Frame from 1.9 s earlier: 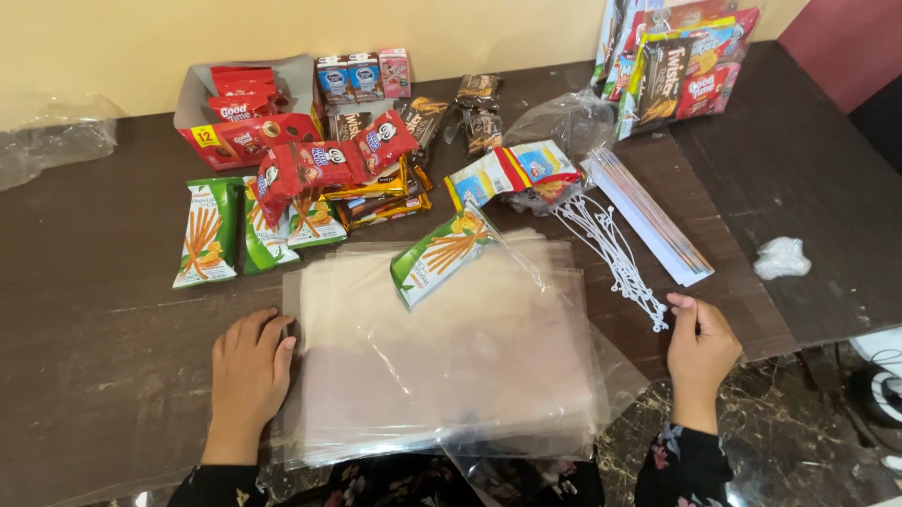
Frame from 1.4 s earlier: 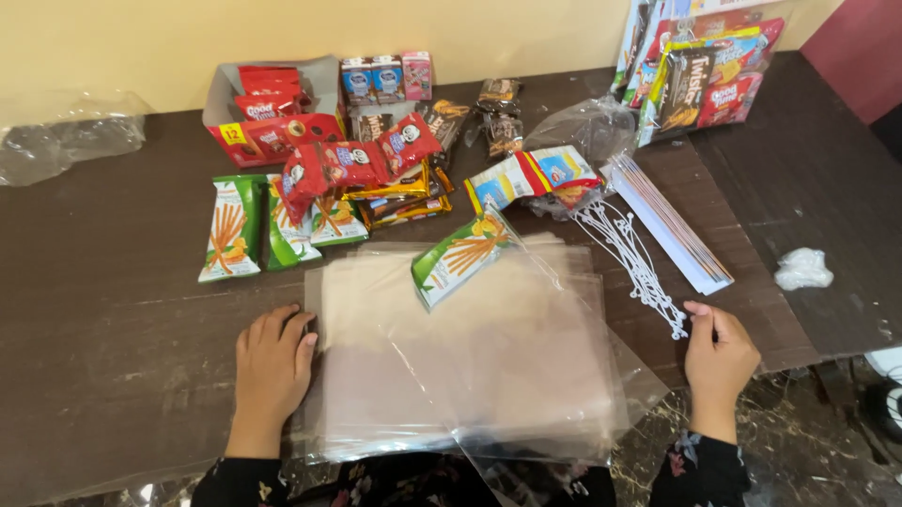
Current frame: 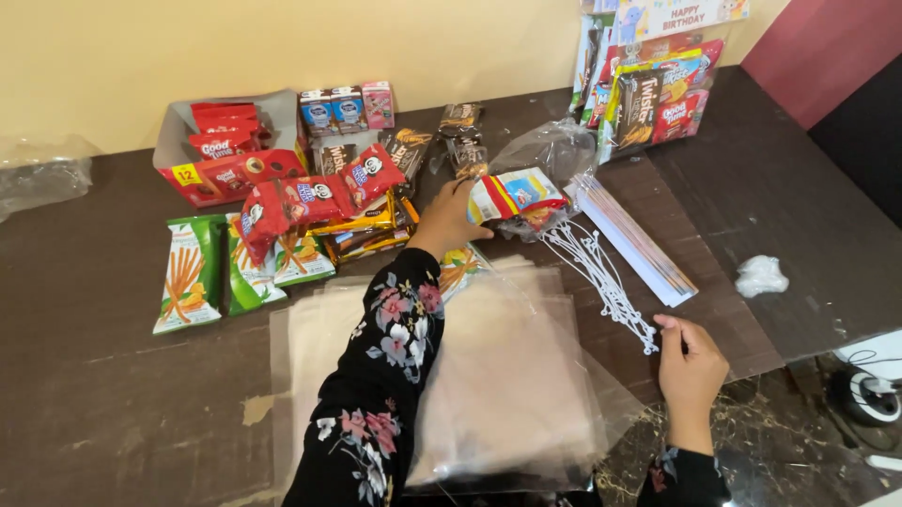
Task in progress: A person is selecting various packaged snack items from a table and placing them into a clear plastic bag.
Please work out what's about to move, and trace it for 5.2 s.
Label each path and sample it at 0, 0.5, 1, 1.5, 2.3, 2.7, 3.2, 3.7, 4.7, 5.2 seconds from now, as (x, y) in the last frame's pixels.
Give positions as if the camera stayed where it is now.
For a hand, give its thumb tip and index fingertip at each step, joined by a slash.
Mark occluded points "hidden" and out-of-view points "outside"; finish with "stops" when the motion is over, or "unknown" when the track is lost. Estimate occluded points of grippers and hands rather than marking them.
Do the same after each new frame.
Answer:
strip of blue, yellow and red snack sachets: (513, 196) (501, 178) (493, 198) (482, 203) stops
crumpled clear plastic wrapper: (545, 159) (525, 174) (521, 176) (524, 166) stops
left hand: (494, 234)/(472, 183) (490, 205)/(470, 155) (476, 234)/(458, 181) (443, 305)/(425, 250) (437, 340)/(442, 302) (440, 342)/(441, 300) (366, 287)/(352, 259) (336, 273)/(321, 244) stops

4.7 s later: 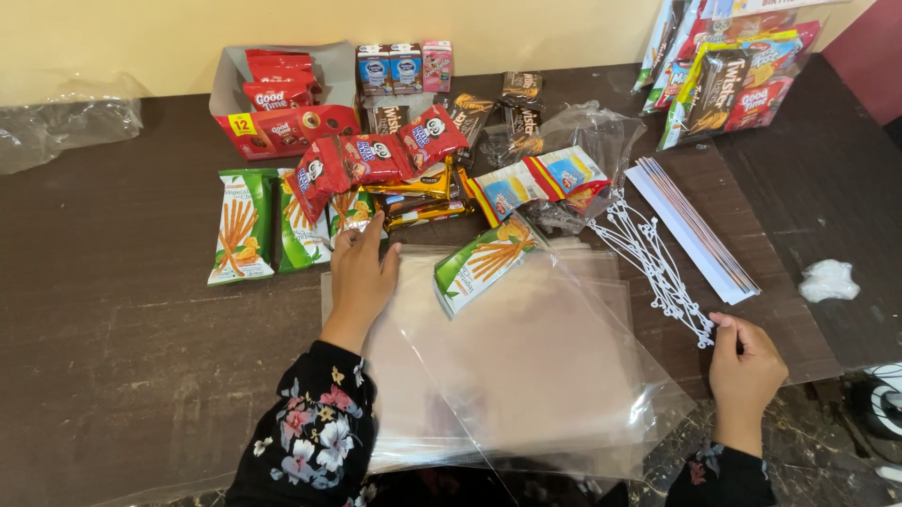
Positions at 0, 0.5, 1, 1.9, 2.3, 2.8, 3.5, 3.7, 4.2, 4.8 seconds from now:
brown Twister Thins snack pack: (467, 118) (467, 118) (467, 118) (467, 118) (467, 118) (467, 118) (470, 117) (485, 123) (518, 173) (537, 283)
left hand: (397, 246)/(381, 214) (395, 245)/(380, 214) (396, 246)/(381, 214) (450, 230)/(453, 201) (481, 176)/(479, 164) (477, 175)/(470, 149) (476, 170)/(469, 152) (460, 167)/(470, 163) (471, 172)/(476, 158) (547, 366)/(544, 367)
right hand: (735, 324)/(714, 314) (736, 323)/(714, 315) (735, 324)/(714, 315) (738, 322)/(718, 314) (743, 323)/(722, 316) (743, 324)/(722, 317) (743, 325)/(721, 317) (743, 325)/(722, 317) (744, 325)/(723, 317) (597, 379)/(567, 328)

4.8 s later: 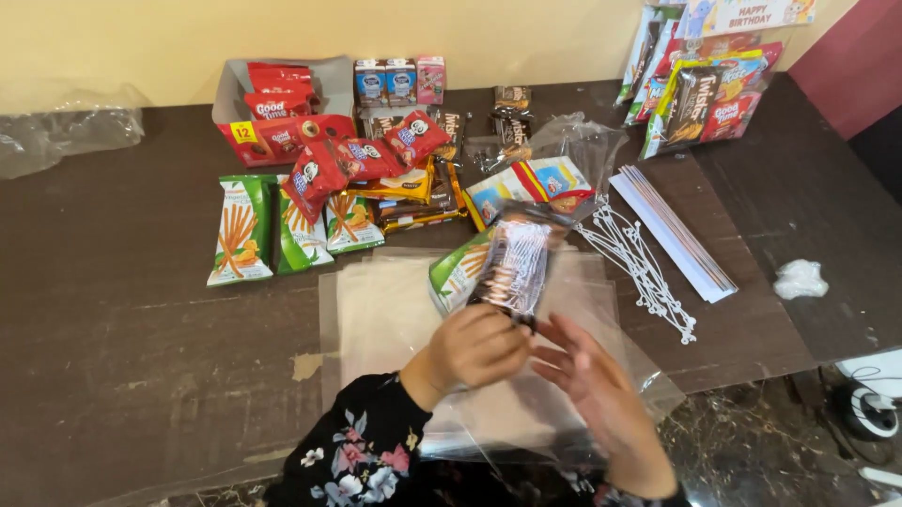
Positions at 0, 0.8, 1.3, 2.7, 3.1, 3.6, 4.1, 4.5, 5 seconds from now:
brown Twister Thins snack pack: (519, 268) (557, 300) (553, 310) (531, 336) (508, 310) (508, 320) (582, 347) (719, 406) (730, 484)
left hand: (531, 349)/(528, 349) (517, 308)/(514, 301) (514, 311)/(518, 304) (533, 334)/(532, 307) (498, 303)/(492, 279) (495, 295)/(497, 265) (516, 317)/(513, 274) outside/(596, 500) (546, 473)/(560, 471)
right hand: (577, 360)/(550, 317) (550, 316)/(563, 290) (620, 294)/(626, 264) (601, 322)/(605, 294) (527, 357)/(539, 311) (548, 353)/(551, 323) (610, 374)/(618, 344) (740, 431)/(758, 424) outside/(755, 489)

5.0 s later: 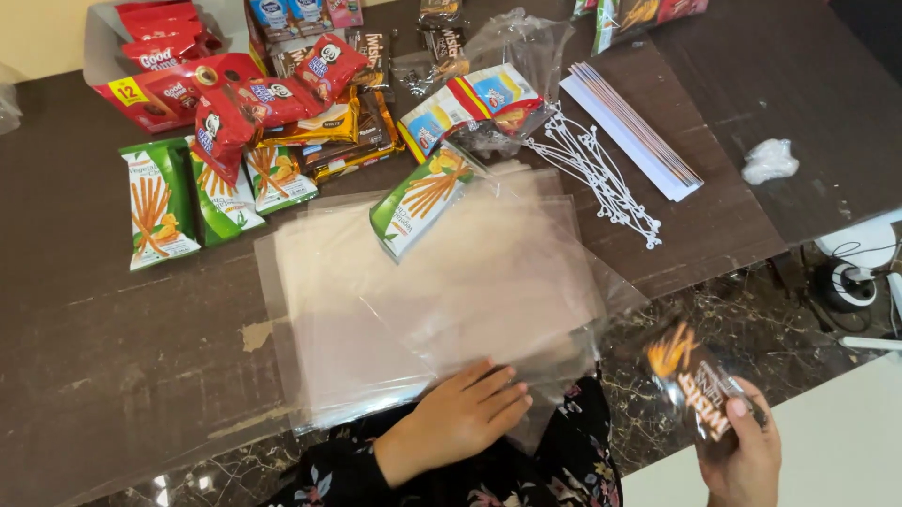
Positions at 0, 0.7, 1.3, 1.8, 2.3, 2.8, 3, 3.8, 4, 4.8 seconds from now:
brown Twister Thins snack pack: (700, 384) (659, 427) (677, 404) (580, 363) (543, 326) (553, 309) (533, 318) (440, 300) (426, 296) (394, 284)
clear plastic gift bag: (493, 289) (495, 291) (493, 291) (487, 307) (490, 291) (497, 287) (497, 284) (491, 290) (492, 290) (482, 292)
left hand: (512, 406)/(526, 402) (510, 395)/(501, 401) (504, 402)/(498, 402) (534, 486)/(537, 387) (571, 379)/(577, 353) (594, 383)/(597, 382) (595, 381)/(601, 377) (597, 398)/(609, 398) (602, 403)/(613, 400) (598, 416)/(613, 397)
right hand: (730, 402)/(728, 384) (691, 421)/(674, 399) (711, 390)/(696, 375) (621, 389)/(616, 351) (589, 372)/(587, 330) (613, 364)/(602, 325) (602, 335)/(602, 331) (488, 331)/(475, 292) (472, 316)/(461, 281) (434, 311)/(410, 281)

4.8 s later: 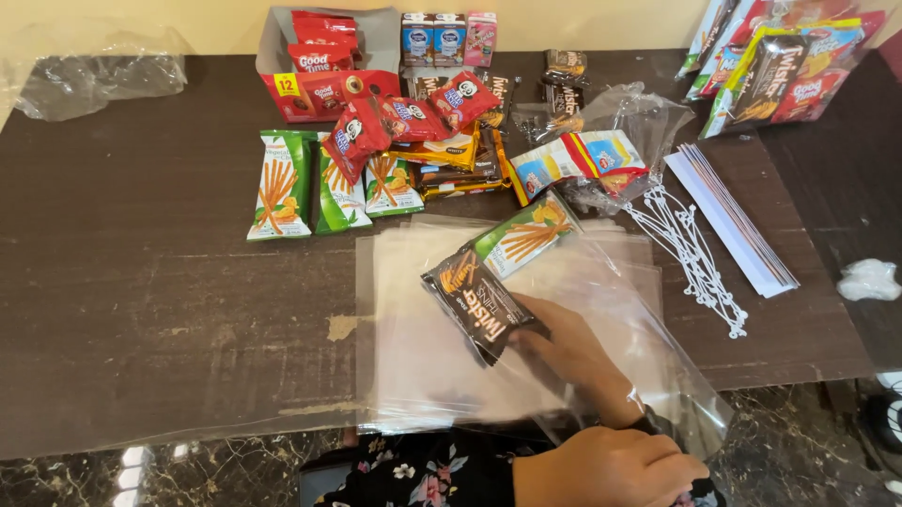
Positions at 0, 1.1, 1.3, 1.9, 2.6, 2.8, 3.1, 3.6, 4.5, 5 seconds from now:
brown Twister Thins snack pack: (483, 303) (496, 299) (511, 310) (487, 317) (485, 320) (488, 321) (491, 319) (492, 311) (486, 302) (486, 305)
clear plastic gift bag: (571, 331) (576, 341) (578, 340) (576, 347) (571, 355) (574, 357) (571, 360) (568, 358) stops
green and white biscuit stick pack: (526, 235) (526, 235) (526, 235) (526, 235) (526, 235) (526, 235) (526, 235) (546, 247) stops
left hand: (680, 482)/(697, 467) (457, 320)/(430, 288) (441, 311)/(432, 285) (449, 298)/(454, 283) (471, 297)/(468, 288) (479, 297)/(473, 291) (480, 297)/(471, 290) (474, 302)/(430, 278) (516, 304)/(502, 281) (516, 302)/(488, 267)
right hand: (518, 337)/(497, 303) (537, 309)/(524, 291) (556, 322)/(537, 304) (519, 311)/(498, 293) (501, 296)/(486, 285) (506, 324)/(490, 289) (526, 345)/(489, 275) (507, 313)/(494, 282) (519, 308)/(511, 276) (529, 310)/(528, 278)

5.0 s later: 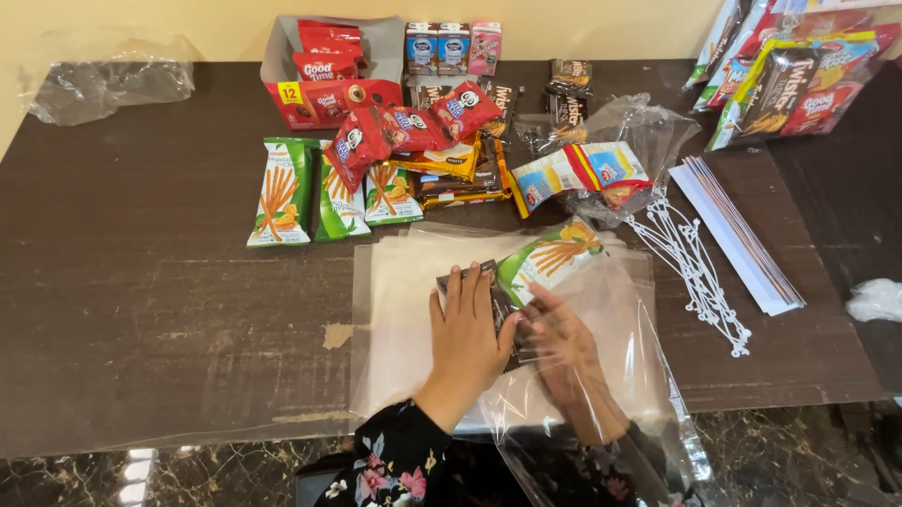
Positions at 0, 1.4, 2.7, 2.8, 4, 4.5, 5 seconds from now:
left hand: (516, 314)/(489, 277) (512, 313)/(488, 268) (519, 425)/(551, 417) stops
right hand: (530, 322)/(530, 289) (549, 357)/(548, 313) (496, 358)/(501, 303) (495, 361)/(499, 300) (524, 315)/(546, 252) (522, 325)/(525, 280) (516, 331)/(511, 286)

